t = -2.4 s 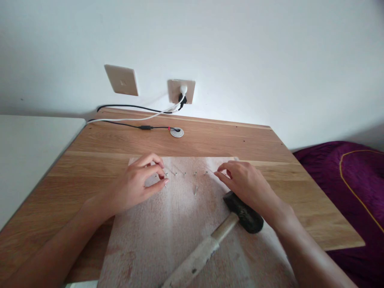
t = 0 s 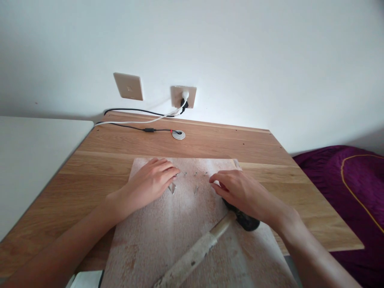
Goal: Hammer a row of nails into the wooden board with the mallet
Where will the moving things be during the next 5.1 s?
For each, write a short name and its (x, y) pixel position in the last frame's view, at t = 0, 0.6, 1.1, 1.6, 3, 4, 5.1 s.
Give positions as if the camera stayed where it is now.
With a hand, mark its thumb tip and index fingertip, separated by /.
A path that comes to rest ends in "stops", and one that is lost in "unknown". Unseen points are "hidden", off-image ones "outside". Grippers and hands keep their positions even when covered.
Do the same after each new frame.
pale wooden board: (190, 223) (190, 223) (190, 223) (190, 223) (190, 223) (190, 223) (182, 218)
small steel nail: (180, 171) (180, 172) (166, 187) (155, 200) stops
left hand: (174, 175)/(178, 177) (181, 171)/(175, 175) (170, 186)/(157, 192) (184, 173)/(187, 176) (187, 170)/(185, 172) (168, 181)/(164, 181) unknown
right hand: (214, 181)/(213, 189) (205, 172)/(210, 179) (210, 171)/(207, 177) (196, 181)/(196, 183) (201, 173)/(196, 176) (201, 198)/(193, 197) (257, 226)/(254, 214)

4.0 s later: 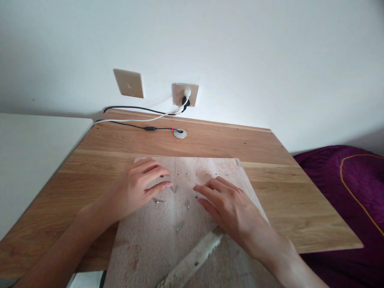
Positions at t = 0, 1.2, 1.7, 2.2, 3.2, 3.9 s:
rubber mallet: (216, 234) (216, 234) (149, 219) (136, 212) (138, 211) (133, 214)
pale wooden board: (193, 223) (184, 218) (139, 218) (129, 215) (127, 216) (125, 218)
right hand: (204, 198)/(195, 197) (259, 226)/(256, 214) (209, 226)/(205, 214) (197, 223)/(193, 213) (199, 217)/(196, 213) (200, 222)/(193, 220)

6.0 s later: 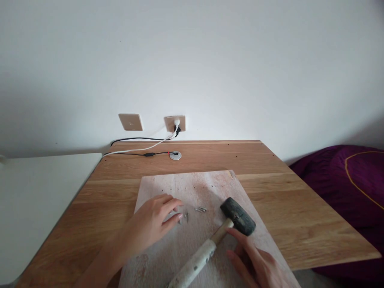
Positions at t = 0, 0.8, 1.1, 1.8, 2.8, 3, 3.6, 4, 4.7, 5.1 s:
rubber mallet: (218, 237) (218, 235) (221, 237) (231, 238) (229, 237) (229, 236) (241, 235) (246, 232) (255, 227) (255, 229)
small steel nail: hidden (183, 211) (182, 210) (178, 206) (179, 206) (179, 206) (181, 204) (212, 181) (220, 181) (219, 181)
left hand: (176, 214)/(181, 211) (179, 217)/(180, 214) (177, 213)/(179, 213) (175, 208)/(177, 209) (176, 206)/(179, 208) (176, 206)/(178, 209) (178, 204)/(181, 207) (213, 183)/(215, 185) (220, 182)/(226, 183) (219, 183)/(226, 185)
right hand: (230, 250)/(220, 231) (220, 234)/(214, 224) (218, 231)/(217, 237) (222, 233)/(222, 242) (219, 234)/(220, 241) (220, 233)/(220, 242) (239, 230)/(238, 233) unknown

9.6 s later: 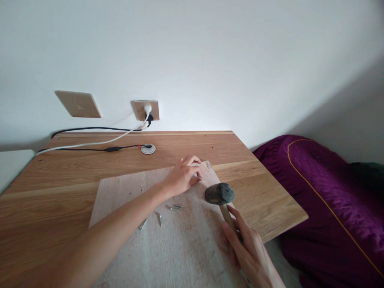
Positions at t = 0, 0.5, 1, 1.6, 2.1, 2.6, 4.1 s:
rubber mallet: (229, 221) (229, 221) (229, 221) (229, 221) (229, 220) (231, 208) (227, 197)
right hand: (224, 219)/(221, 207) (224, 219)/(221, 207) (224, 219)/(221, 207) (224, 219)/(221, 207) (223, 218)/(221, 208) (222, 202)/(218, 202) (218, 190)/(216, 194)

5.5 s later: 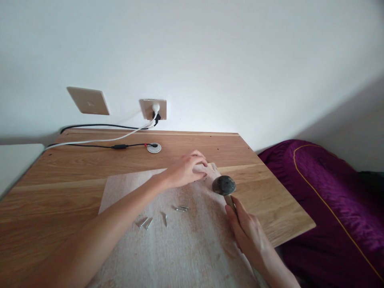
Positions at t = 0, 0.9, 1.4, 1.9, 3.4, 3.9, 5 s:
small steel nail: (184, 207) (186, 208) (186, 208) (196, 194) (195, 178) stops
left hand: (204, 174)/(208, 169) (179, 203)/(182, 209) (179, 205)/(181, 210) (191, 197)/(194, 199) (193, 180)/(196, 181) stops

